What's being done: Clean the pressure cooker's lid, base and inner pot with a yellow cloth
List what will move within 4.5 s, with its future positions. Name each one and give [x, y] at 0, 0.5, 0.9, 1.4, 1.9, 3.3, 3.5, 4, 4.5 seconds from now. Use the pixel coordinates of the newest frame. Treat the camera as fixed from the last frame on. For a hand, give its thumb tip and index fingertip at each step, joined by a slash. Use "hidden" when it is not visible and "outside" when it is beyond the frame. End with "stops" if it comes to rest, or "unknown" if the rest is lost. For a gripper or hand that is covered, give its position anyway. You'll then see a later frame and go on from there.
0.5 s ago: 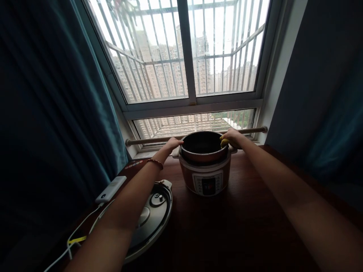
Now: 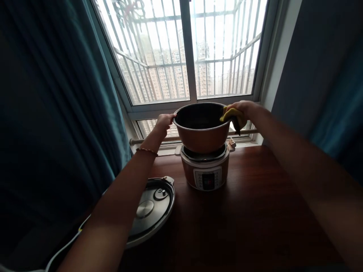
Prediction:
copper-colored inner pot with black interior: [202, 127] [221, 200] [224, 233] [224, 229] stops
yellow cloth with dark trim: [238, 154] [268, 180] [258, 214] [255, 211] [251, 210] [237, 269] [234, 270] [246, 266] [238, 270]
left hand: [176, 116]/[174, 119] [176, 181]/[174, 191] [184, 227]/[181, 239] [189, 227]/[187, 238] [189, 225]/[186, 237] outside/[222, 270] outside/[220, 270] outside outside

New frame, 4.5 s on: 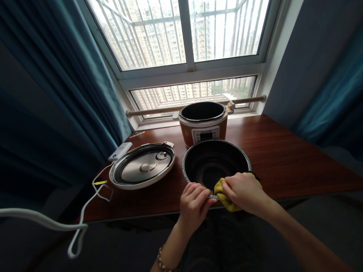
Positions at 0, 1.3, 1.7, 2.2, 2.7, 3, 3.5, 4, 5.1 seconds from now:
yellow cloth with dark trim: [228, 193] hidden [232, 149] [228, 193] [220, 190] [222, 190] [204, 188] [201, 159] [214, 187]
left hand: [213, 199]/[212, 196] [214, 199]/[212, 196] [213, 198]/[211, 197] [211, 200]/[212, 190] [216, 200]/[214, 179] [237, 201]/[233, 187] [200, 183]/[203, 187] [199, 158]/[202, 157] [209, 182]/[199, 189]

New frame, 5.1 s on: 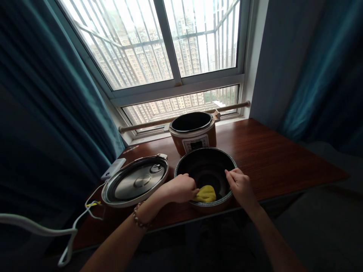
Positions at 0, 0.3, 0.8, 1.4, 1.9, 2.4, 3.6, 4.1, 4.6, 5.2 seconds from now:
yellow cloth with dark trim: [205, 194] [213, 195] [207, 200] [209, 163] [193, 164] [216, 194] hidden [199, 169] [204, 190] [186, 159]
left hand: [200, 190]/[191, 198] [207, 194]/[208, 204] [198, 218]/[197, 201] [201, 216]/[201, 202] stops
right hand: [227, 171]/[230, 185] [220, 172]/[219, 175] [197, 205]/[211, 204] [213, 164]/[216, 167] [199, 164]/[198, 169] [215, 193]/[216, 191] [224, 182]/[230, 195] stops

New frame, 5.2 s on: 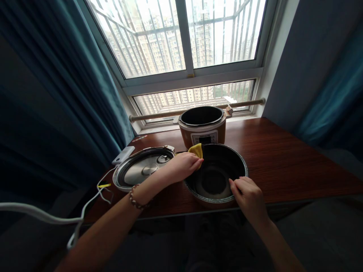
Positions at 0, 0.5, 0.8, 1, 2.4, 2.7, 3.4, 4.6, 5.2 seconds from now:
copper-colored inner pot with black interior: [216, 175] [212, 174] [212, 174] [212, 174] hidden hidden [222, 163] [218, 172] [218, 172]
yellow cloth with dark trim: [196, 153] [216, 170] [266, 160] [299, 163] [218, 180] [208, 180] [203, 181] [258, 169] [278, 179]
left hand: [204, 162]/[196, 172] [207, 161]/[223, 160] [196, 178]/[194, 163] [181, 177]/[179, 171] unknown
right hand: [231, 182]/[235, 195] [218, 174]/[219, 160] [278, 163]/[276, 158] [299, 175]/[298, 167] [227, 182]/[225, 160] [218, 184]/[214, 160] [214, 184]/[208, 160] [268, 165]/[259, 153] [284, 159]/[284, 168]

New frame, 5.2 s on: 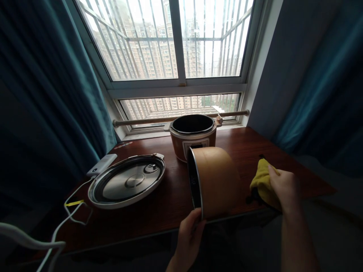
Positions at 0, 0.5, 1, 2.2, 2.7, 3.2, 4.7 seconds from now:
yellow cloth with dark trim: [265, 185] [210, 177] [222, 185] [220, 182] [226, 181] [238, 192] [225, 179]
left hand: [203, 220]/[204, 212] [201, 223]/[203, 211] [200, 227]/[199, 215] [208, 221]/[211, 206] [213, 234]/[220, 220] [211, 238]/[214, 214] [223, 261]/[217, 215]
right hand: [269, 167]/[269, 175] [196, 196]/[201, 175] [222, 168]/[223, 156] [210, 192]/[206, 174] [221, 184]/[214, 169] [239, 176]/[237, 161] [214, 182]/[206, 170]

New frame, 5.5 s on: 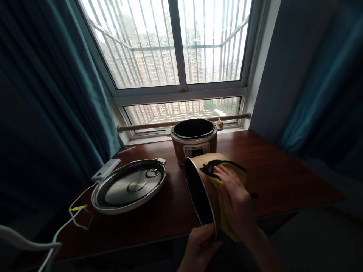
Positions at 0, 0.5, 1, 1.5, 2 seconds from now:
yellow cloth with dark trim: [228, 187] [240, 189] [225, 168] [219, 161] [214, 154]
right hand: [222, 186]/[214, 172] [238, 166]/[232, 158] [228, 182]/[218, 171] [232, 166]/[223, 167] [227, 156]/[219, 154]

